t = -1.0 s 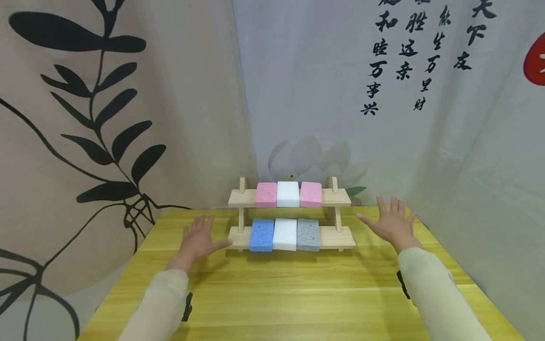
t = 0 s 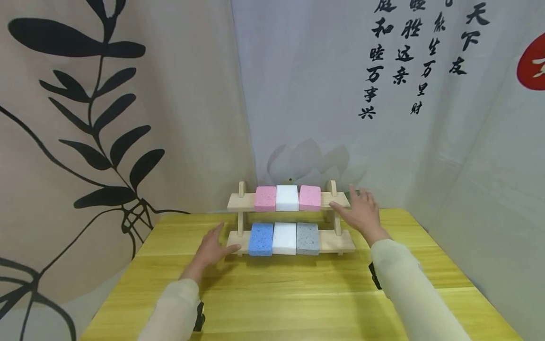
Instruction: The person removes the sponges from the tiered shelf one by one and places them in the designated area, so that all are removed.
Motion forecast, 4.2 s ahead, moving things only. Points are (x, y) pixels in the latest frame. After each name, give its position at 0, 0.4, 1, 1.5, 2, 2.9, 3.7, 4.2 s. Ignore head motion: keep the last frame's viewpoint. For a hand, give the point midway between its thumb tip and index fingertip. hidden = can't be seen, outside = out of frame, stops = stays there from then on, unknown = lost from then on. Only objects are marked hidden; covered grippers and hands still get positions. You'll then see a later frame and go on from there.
pink sponge: (310, 198) (310, 198) (310, 198) (309, 196) (308, 196) (312, 198) (324, 198) (347, 188)
left hand: (226, 233) (228, 235) (228, 238) (231, 239) (230, 240) (230, 245) stops
right hand: (337, 193) (326, 189) (313, 189) (307, 195) (306, 198) (307, 205) (322, 204) (345, 195)

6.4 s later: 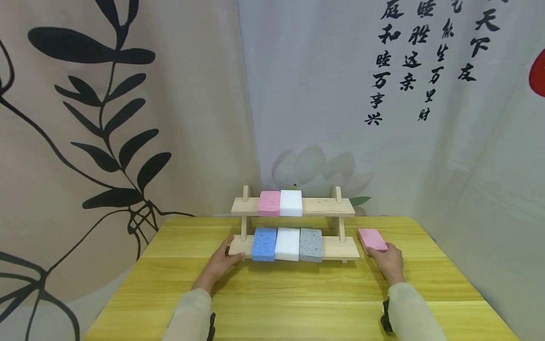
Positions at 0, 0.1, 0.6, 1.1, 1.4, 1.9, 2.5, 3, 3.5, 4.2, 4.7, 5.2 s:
white sponge: (291, 203) (291, 203) (291, 203) (291, 203) (291, 203) (291, 203) (291, 203) (291, 203) (291, 201) (291, 201) (295, 200) (303, 200)
right hand: (372, 246) (373, 247) (373, 248) (377, 241) (377, 230) (362, 205) (327, 194) (300, 197) (288, 202) (286, 205) (290, 206) (301, 204)

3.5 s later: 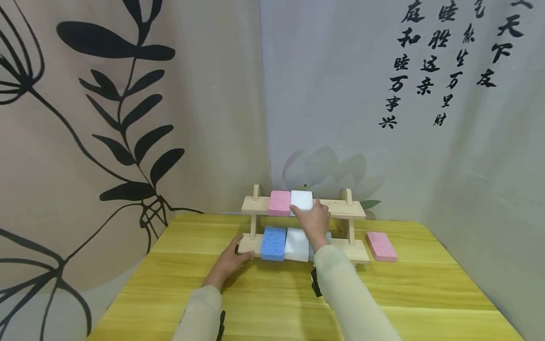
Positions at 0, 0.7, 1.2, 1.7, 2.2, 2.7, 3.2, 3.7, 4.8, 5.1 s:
white sponge: (301, 202) (301, 201) (305, 201) (314, 201) (327, 200) (346, 196) (368, 197) (394, 195) (410, 229) (408, 235)
right hand: (299, 203) (296, 205) (301, 206) (312, 205) (325, 204) (345, 200) (368, 201) (394, 201) (408, 232) (407, 238)

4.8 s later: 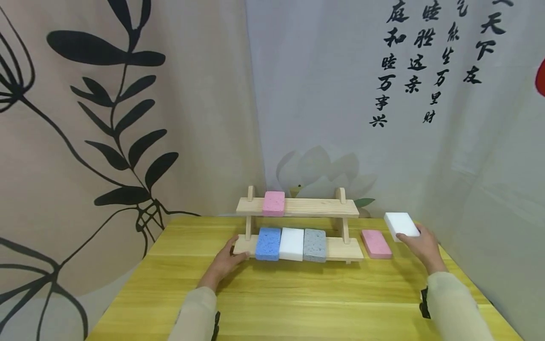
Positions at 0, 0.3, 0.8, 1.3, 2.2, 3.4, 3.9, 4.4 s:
white sponge: (402, 226) (400, 232) (400, 239) (397, 242) stops
right hand: (401, 230) (400, 235) (401, 241) (400, 244) (399, 223) (356, 189) (329, 188) (305, 194)

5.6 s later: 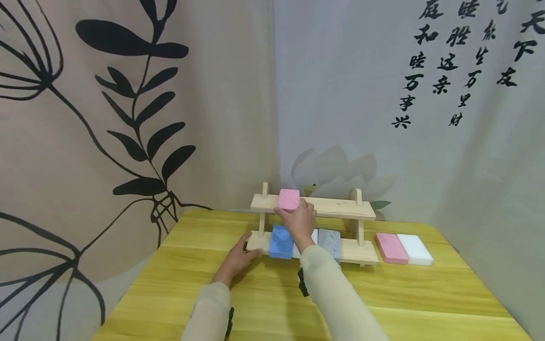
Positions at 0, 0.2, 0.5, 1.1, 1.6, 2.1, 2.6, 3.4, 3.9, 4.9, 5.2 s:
pink sponge: (289, 200) (288, 200) (289, 200) (289, 200) (296, 203) (303, 203) (321, 206) (357, 213) (384, 212) (422, 220) (430, 227)
right hand: (281, 205) (282, 205) (282, 206) (286, 206) (295, 209) (301, 208) (320, 211) (359, 220) (385, 217) (420, 226) (429, 233)

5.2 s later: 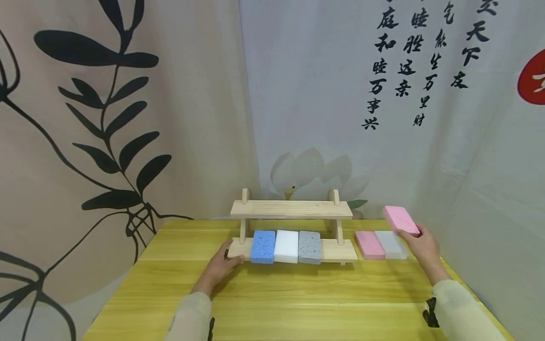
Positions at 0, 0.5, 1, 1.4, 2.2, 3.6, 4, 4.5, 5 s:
pink sponge: (401, 222) (413, 229) (419, 240) (415, 241) (415, 242) (417, 247) stops
right hand: (401, 227) (414, 236) (420, 245) (417, 246) (417, 248) (392, 230) (369, 227) (335, 231) (315, 239)

